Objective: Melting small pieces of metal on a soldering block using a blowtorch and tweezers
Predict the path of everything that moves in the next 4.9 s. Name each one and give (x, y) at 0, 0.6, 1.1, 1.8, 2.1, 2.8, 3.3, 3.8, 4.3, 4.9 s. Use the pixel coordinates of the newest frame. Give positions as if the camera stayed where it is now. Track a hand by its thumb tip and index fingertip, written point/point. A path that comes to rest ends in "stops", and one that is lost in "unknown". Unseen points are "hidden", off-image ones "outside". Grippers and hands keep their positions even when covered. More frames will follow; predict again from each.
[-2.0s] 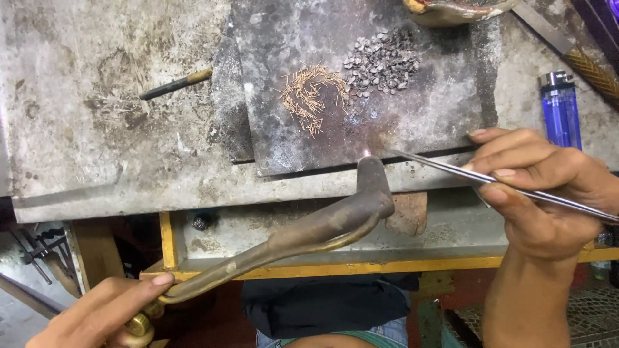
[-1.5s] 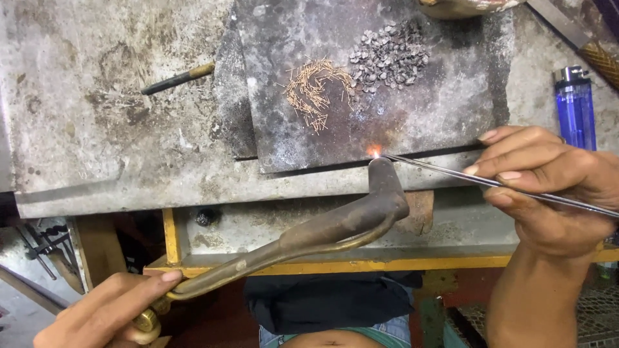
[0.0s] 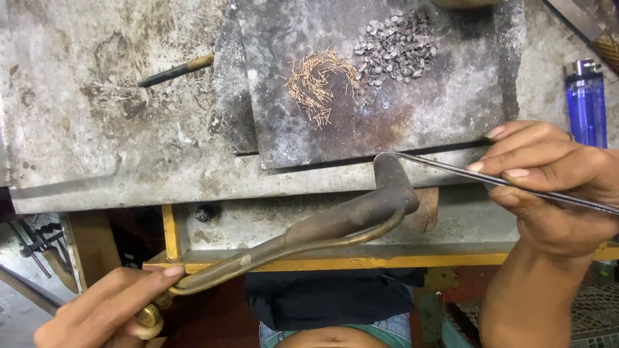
brass blowtorch: (305, 235) (304, 234) (302, 235) (302, 236) (300, 236) (302, 235) (302, 235) (300, 234) (300, 237) (292, 241)
left hand: (137, 304)/(179, 272) (137, 310)/(178, 269) (155, 314)/(181, 268) (141, 306)/(181, 267) (143, 305)/(181, 266) (146, 303)/(179, 269) (145, 309)/(179, 270) (140, 304)/(178, 268) (143, 317)/(183, 270) (142, 338)/(169, 275)

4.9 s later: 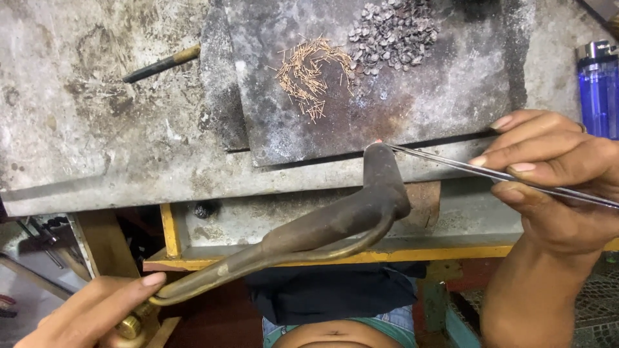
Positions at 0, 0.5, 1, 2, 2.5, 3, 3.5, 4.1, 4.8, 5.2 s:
brass blowtorch: (290, 238) (286, 235) (276, 238) (297, 232) stops
left hand: (139, 339)/(164, 276) (137, 338)/(160, 273) (128, 340)/(150, 276) (142, 310)/(173, 273) (150, 302)/(174, 267) (144, 307)/(174, 269) (141, 299)/(176, 266) (145, 302)/(177, 268) (136, 301)/(177, 265) (149, 302)/(176, 267)

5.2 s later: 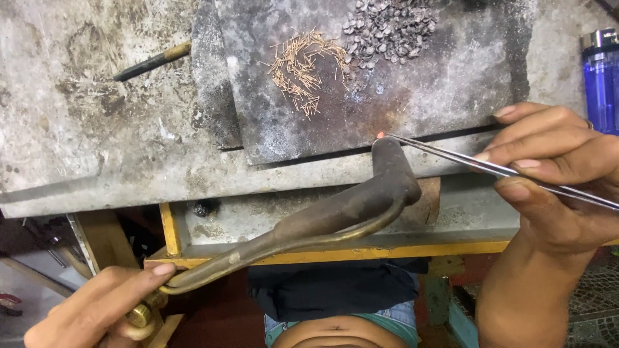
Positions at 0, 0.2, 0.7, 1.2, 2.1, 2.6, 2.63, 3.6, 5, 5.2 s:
brass blowtorch: (297, 229) (295, 230) (290, 232) (280, 234) (262, 240) (272, 237) (272, 236) (220, 193) (213, 169) (217, 178)
long steel tweezers: (507, 172) (505, 173) (505, 173) (504, 176) (502, 179) (500, 179) (501, 179) outside (591, 140) (566, 167)
left hand: (144, 303)/(170, 268) (142, 309)/(173, 270) (137, 321)/(167, 272) (126, 335)/(152, 272) (133, 347)/(139, 273) (121, 338)/(143, 275) (120, 337)/(143, 276) (119, 319)/(117, 260) (132, 307)/(125, 248) (145, 316)/(128, 249)
right hand: (505, 177)/(530, 172) (504, 178)/(530, 174) (502, 179)/(529, 174) (493, 182)/(528, 172) (493, 184)/(514, 181) (493, 185)/(519, 175) (494, 184)/(518, 175) outside (553, 145)/(585, 134) (513, 175)/(551, 157)

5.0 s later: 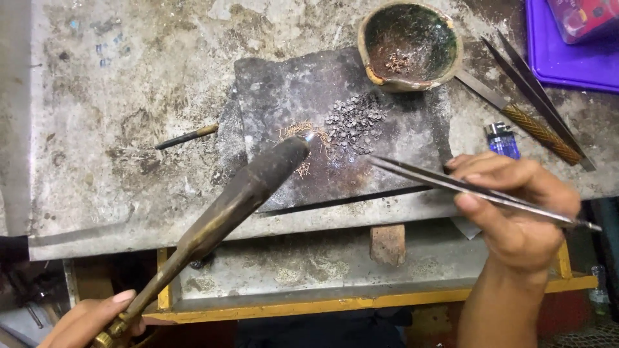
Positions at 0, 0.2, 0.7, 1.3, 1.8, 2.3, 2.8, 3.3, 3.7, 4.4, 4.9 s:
brass blowtorch: (218, 220) (221, 228) (236, 240) (245, 242) (278, 262) (282, 256) (283, 265) (277, 269) (283, 272) (182, 238) (159, 227)
long steel tweezers: (484, 193) (475, 212) (465, 217) (469, 200) (474, 193) (464, 211) (463, 214) (461, 213) (462, 215) (438, 201) (399, 188)
left hand: outside/(134, 290) outside/(137, 291) outside/(146, 294) outside/(147, 298) outside/(170, 303) outside/(186, 293) outside/(175, 303) outside/(169, 310) outside/(179, 310) outside/(112, 330) outside/(118, 337)
right hand: (463, 197)/(480, 190) (445, 218)/(465, 205) (433, 221)/(451, 211) (446, 189)/(459, 196) (463, 178)/(480, 198) (443, 217)/(464, 206) (446, 225)/(464, 209) (440, 222)/(458, 206) (443, 225)/(461, 210) (410, 187)/(427, 195) (360, 179)/(385, 184)

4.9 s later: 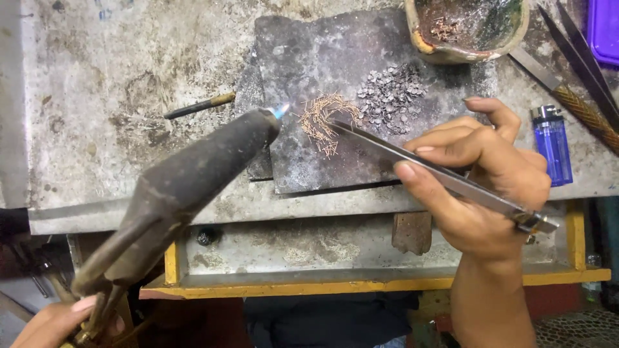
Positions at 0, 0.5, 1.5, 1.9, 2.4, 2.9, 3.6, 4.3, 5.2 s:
brass blowtorch: (164, 201) (195, 215) (213, 223) (218, 223) (215, 222) (218, 221) (212, 221) (204, 217) (301, 262)
long steel tweezers: (445, 176) (435, 205) (505, 200) (512, 208) (508, 197) (492, 195) (488, 179) (483, 86) (505, 210)
left hand: (114, 344)/(125, 309) outside/(116, 293) outside/(121, 291) outside/(124, 292) outside/(122, 291) outside/(126, 290) outside/(119, 293) outside/(116, 292) (160, 339)/(191, 296)
right hand: (399, 163)/(429, 170) (377, 186)/(412, 197) (484, 176)/(511, 200) (492, 189)/(514, 205) (476, 173)/(503, 191) (479, 180)/(499, 193) (472, 161)/(492, 181) (426, 109)/(471, 131) (488, 213)/(513, 215)

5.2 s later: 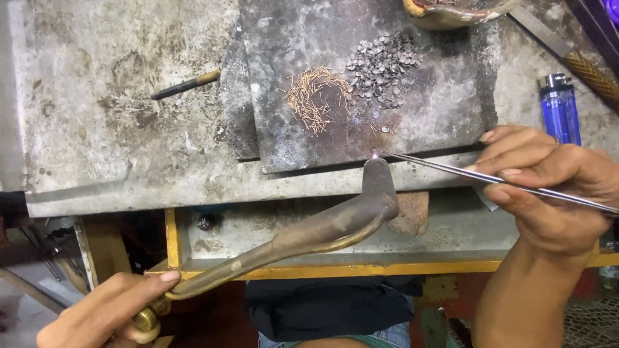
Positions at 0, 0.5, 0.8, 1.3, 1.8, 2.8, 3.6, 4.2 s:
brass blowtorch: (293, 241) (297, 238) (297, 238) (299, 238) (298, 242) (301, 240) (300, 240) (270, 256)
long steel tweezers: (505, 183) (499, 180) (497, 182) (496, 180) (491, 180) stops
left hand: (149, 314)/(180, 273) (161, 310)/(183, 271) (173, 327)/(184, 271) (155, 322)/(179, 277) (146, 336)/(174, 280) (156, 323)/(181, 277) (154, 327)/(180, 277) (149, 345)/(147, 281)

